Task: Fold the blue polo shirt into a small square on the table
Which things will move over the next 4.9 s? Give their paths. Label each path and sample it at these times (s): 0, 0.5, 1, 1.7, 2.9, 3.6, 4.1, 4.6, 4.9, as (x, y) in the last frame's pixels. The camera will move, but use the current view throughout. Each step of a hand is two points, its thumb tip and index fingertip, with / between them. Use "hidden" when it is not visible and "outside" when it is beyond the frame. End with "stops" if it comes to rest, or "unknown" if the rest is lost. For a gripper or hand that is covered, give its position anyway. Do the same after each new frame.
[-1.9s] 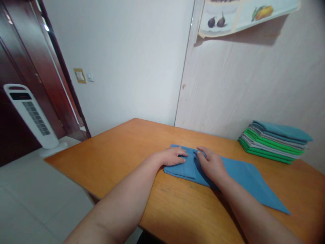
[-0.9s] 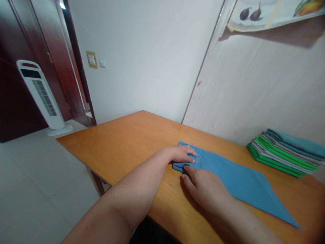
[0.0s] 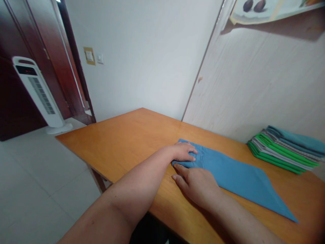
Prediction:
blue polo shirt: (229, 174) (229, 174) (229, 174) (229, 174) (242, 177) (249, 179) (251, 180) (254, 182) (259, 184)
left hand: (196, 161)/(198, 154) (196, 161)/(198, 154) (196, 161)/(199, 155) (185, 147)/(187, 144) (177, 166)/(177, 161) (172, 164)/(177, 163) (172, 163)/(175, 163) (170, 162)/(174, 163) (172, 159)/(174, 163)
right hand: (175, 175)/(174, 166) (174, 180)/(172, 173) (204, 149)/(201, 145) (195, 156)/(197, 149) (199, 155)/(197, 158) (200, 158)/(195, 160) (195, 171)/(189, 161) (195, 169)/(189, 168) (195, 163)/(194, 168)

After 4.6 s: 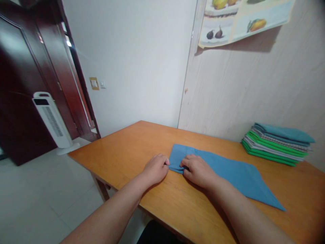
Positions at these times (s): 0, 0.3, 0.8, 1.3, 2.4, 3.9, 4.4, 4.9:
blue polo shirt: (223, 171) (224, 171) (224, 165) (224, 165) (224, 165) (210, 164) (201, 161) (194, 160)
left hand: (164, 166)/(169, 167) (166, 163)/(168, 167) (169, 157)/(171, 160) (199, 161)/(195, 153) unknown
right hand: (187, 170)/(182, 170) (186, 164)/(187, 169) (200, 151)/(202, 159) (213, 147)/(210, 148) (243, 154)/(240, 154) (245, 171)/(252, 170) (229, 163)/(229, 159) (212, 164)/(212, 160)

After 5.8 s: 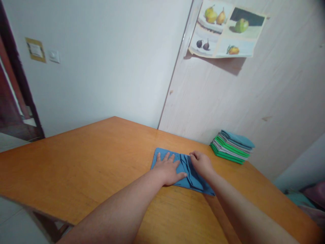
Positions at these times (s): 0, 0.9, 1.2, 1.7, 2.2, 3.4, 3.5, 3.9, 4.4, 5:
left hand: (189, 174)/(180, 162) (189, 175)/(181, 162) (189, 174)/(180, 161) (188, 172)/(181, 161) (190, 190)/(197, 175) (194, 175)/(197, 177) (193, 177)/(196, 179) (187, 179)/(191, 182) (186, 180)/(190, 182) (170, 155)/(170, 153)
right hand: (191, 155)/(188, 156) (181, 163)/(180, 157) (194, 156)/(189, 154) (201, 160)/(197, 158) (215, 174)/(210, 173) (213, 190)/(212, 186) (214, 191)/(214, 189) (220, 190)/(217, 190) (215, 189)/(213, 192) (206, 171)/(210, 179)

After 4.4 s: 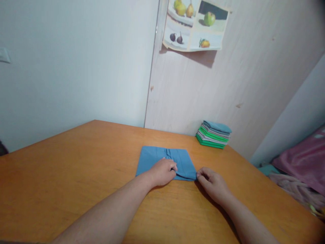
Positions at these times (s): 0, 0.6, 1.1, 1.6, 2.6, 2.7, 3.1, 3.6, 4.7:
blue polo shirt: (167, 163) (168, 165) (167, 164) (175, 164) (165, 167) (165, 166) (162, 166) (164, 166) (170, 168)
left hand: (173, 173)/(178, 174) (156, 152)/(156, 150) (157, 157)/(151, 150) (154, 152)/(149, 148) (172, 176)/(173, 167) unknown
right hand: (199, 176)/(198, 179) (192, 162)/(196, 168) (183, 162)/(190, 165) (191, 156)/(194, 157) (163, 155)/(164, 152) (163, 155)/(164, 153) (161, 156)/(162, 155) (168, 153)/(167, 158) (192, 159)/(194, 162)

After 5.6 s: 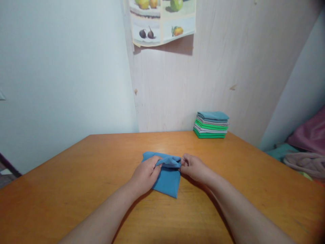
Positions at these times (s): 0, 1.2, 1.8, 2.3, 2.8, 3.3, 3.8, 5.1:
left hand: (162, 165)/(166, 163) (157, 179)/(161, 175) (162, 181)/(163, 180) (164, 186)/(168, 185) (164, 188)/(167, 186) (148, 183)/(153, 177) (137, 181)/(142, 179) (154, 199)/(153, 183)
right hand: (182, 169)/(183, 167) (177, 179)/(181, 172) (178, 164)/(183, 169) (182, 162)/(183, 167) (172, 170)/(172, 172) (177, 185)/(172, 184) (178, 191)/(172, 191) (180, 190)/(171, 187)

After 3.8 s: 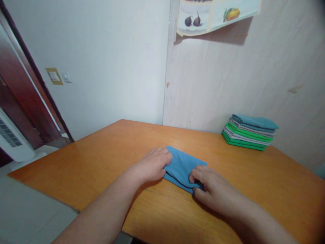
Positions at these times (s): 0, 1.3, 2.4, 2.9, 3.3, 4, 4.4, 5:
blue polo shirt: (182, 169) (183, 169) (186, 164) (186, 161) (184, 165) (182, 164) stops
left hand: (161, 168)/(167, 167) (175, 189)/(176, 174) (188, 173)/(188, 167) (181, 152)/(183, 145) (179, 151)/(182, 145) (178, 151)/(182, 144) (177, 154)/(180, 148) (175, 153)/(179, 149)
right hand: (202, 190)/(196, 188) (204, 190)/(195, 184) (198, 174)/(196, 158) (201, 166)/(202, 144) (207, 165)/(199, 156) (207, 168)/(209, 147) (204, 172)/(209, 168) (204, 168)/(208, 174)

